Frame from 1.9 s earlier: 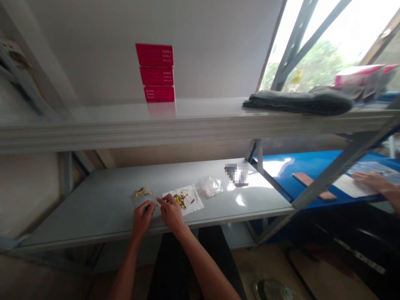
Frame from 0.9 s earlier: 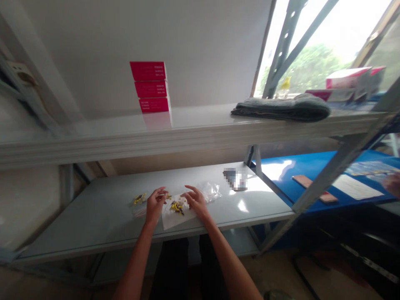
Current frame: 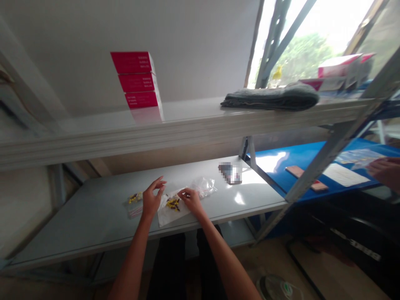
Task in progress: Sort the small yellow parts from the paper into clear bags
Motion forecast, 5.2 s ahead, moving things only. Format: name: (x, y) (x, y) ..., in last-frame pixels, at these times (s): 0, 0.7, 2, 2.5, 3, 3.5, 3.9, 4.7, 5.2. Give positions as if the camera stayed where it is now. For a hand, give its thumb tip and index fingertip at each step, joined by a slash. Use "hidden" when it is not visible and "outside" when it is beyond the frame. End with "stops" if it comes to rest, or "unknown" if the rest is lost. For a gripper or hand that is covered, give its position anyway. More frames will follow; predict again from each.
small clear zip bag: (171, 194) (171, 195) (195, 187) hidden hidden hidden hidden hidden hidden
small clear zip bag: hidden hidden (135, 206) (149, 209) (153, 210) (152, 205) (151, 204) (163, 197) (163, 199)
left hand: (165, 185)/(162, 177) (167, 187)/(165, 183) (139, 201)/(138, 200) (150, 207)/(151, 206) (155, 209)/(156, 211) (148, 205)/(151, 203) (147, 202)/(149, 196) (155, 194)/(161, 189) (161, 194)/(157, 189)
right hand: (180, 194)/(178, 196) (179, 194)/(178, 196) (187, 190)/(187, 192) (151, 210)/(148, 210) (156, 205)/(155, 211) (160, 205)/(158, 204) (159, 202)/(158, 205) (167, 189)/(166, 191) (176, 196)/(178, 186)

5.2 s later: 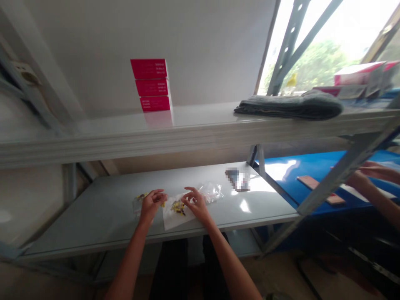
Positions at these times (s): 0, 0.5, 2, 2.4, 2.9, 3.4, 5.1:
small clear zip bag: hidden hidden (143, 207) (144, 205) (157, 214) (160, 213) (161, 206)
left hand: (168, 197)/(164, 191) (172, 193)/(172, 190) (142, 210)/(148, 204) (148, 205)/(147, 200) (159, 209)/(160, 210) (161, 211)/(162, 212) (154, 205)/(154, 197)
right hand: (183, 200)/(184, 190) (187, 200)/(185, 200) unknown

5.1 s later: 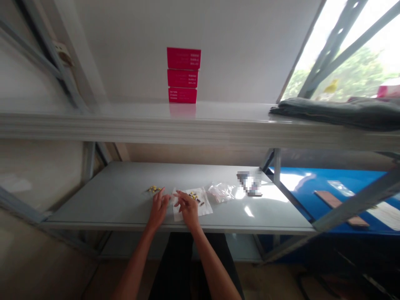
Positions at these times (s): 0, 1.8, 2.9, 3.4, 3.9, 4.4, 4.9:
small clear zip bag: (172, 197) (220, 193) hidden hidden hidden hidden hidden
small clear zip bag: hidden (157, 195) (169, 203) (168, 204) (167, 201) (167, 201) (189, 194)
left hand: (166, 196)/(165, 188) (160, 194)/(160, 194) (170, 204)/(171, 206) (168, 203)/(168, 207) (164, 196)/(167, 193) (164, 196)/(161, 188) (185, 184)/(184, 179)
right hand: (180, 198)/(174, 194) (225, 191)/(230, 189) (172, 199)/(171, 206) (172, 202)/(170, 207) (176, 200)/(173, 201) (182, 199)/(177, 200) (197, 194)/(195, 191)

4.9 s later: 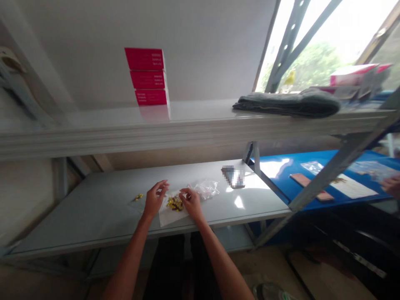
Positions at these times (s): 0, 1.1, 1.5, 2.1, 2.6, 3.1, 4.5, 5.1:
small clear zip bag: (173, 196) (205, 189) hidden hidden hidden hidden hidden hidden
small clear zip bag: (138, 198) (138, 198) (140, 200) (144, 210) (146, 211) (147, 209) (143, 211) (142, 207)
left hand: (167, 187)/(167, 182) (141, 207)/(142, 210) (143, 205)/(145, 206) (147, 211)/(146, 209) (149, 211)/(150, 210) (149, 213)/(150, 208) (141, 210)/(143, 210) (138, 203)/(142, 199)
right hand: (181, 195)/(180, 192) (206, 186)/(212, 182) (194, 197)/(189, 192) (146, 209)/(145, 210) (148, 207)/(146, 208) (150, 208)/(149, 207) (151, 210)/(149, 212) (148, 205)/(140, 207)

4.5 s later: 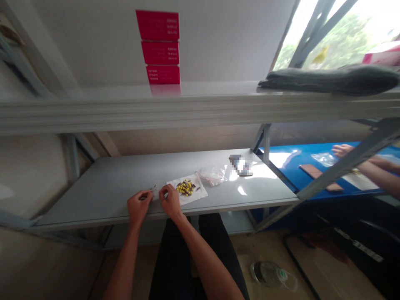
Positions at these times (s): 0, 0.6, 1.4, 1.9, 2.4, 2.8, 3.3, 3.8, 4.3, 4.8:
small clear zip bag: (154, 193) (154, 189) (177, 181) (178, 182) (199, 176) (217, 176) hidden hidden hidden hidden
small clear zip bag: hidden hidden hidden hidden hidden hidden hidden hidden (231, 174) (178, 188)
left hand: (152, 192)/(153, 192) (150, 186)/(152, 182) (173, 171)/(174, 168) (169, 173)/(169, 170) (173, 189)/(176, 183) (169, 184)/(171, 180) (165, 187)/(169, 184) (156, 184)/(155, 189) (157, 185)/(156, 194) (179, 195)/(178, 184)
right hand: (161, 193)/(160, 195) (159, 187)/(151, 189) (187, 179)/(185, 176) (190, 177)/(187, 178) (195, 172)/(193, 174) (222, 170)/(221, 168) (222, 172)/(224, 168) (225, 173)/(225, 167) (235, 177)/(230, 171) (189, 192)/(183, 182)

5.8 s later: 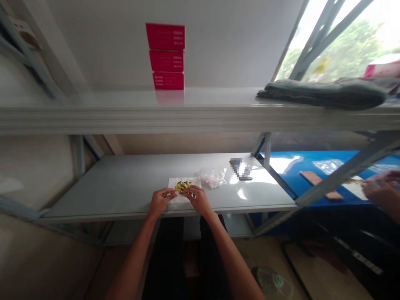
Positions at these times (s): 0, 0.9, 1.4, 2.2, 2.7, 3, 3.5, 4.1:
small clear zip bag: (177, 196) (170, 194) (172, 194) (178, 196) (178, 197) (168, 194) (171, 194) (179, 196)
left hand: (177, 194)/(176, 191) (172, 188)/(173, 186) (175, 191)/(175, 188) (178, 192)/(178, 190) (178, 192)/(178, 190) (169, 186)/(166, 181) (175, 191)/(174, 185) (179, 194)/(179, 190)
right hand: (185, 193)/(182, 194) (193, 184)/(190, 185) (190, 190)/(186, 189) (183, 193)/(180, 194) (181, 195)/(180, 198) (194, 188)/(189, 186) (190, 191)/(188, 192) (185, 193)/(183, 193)

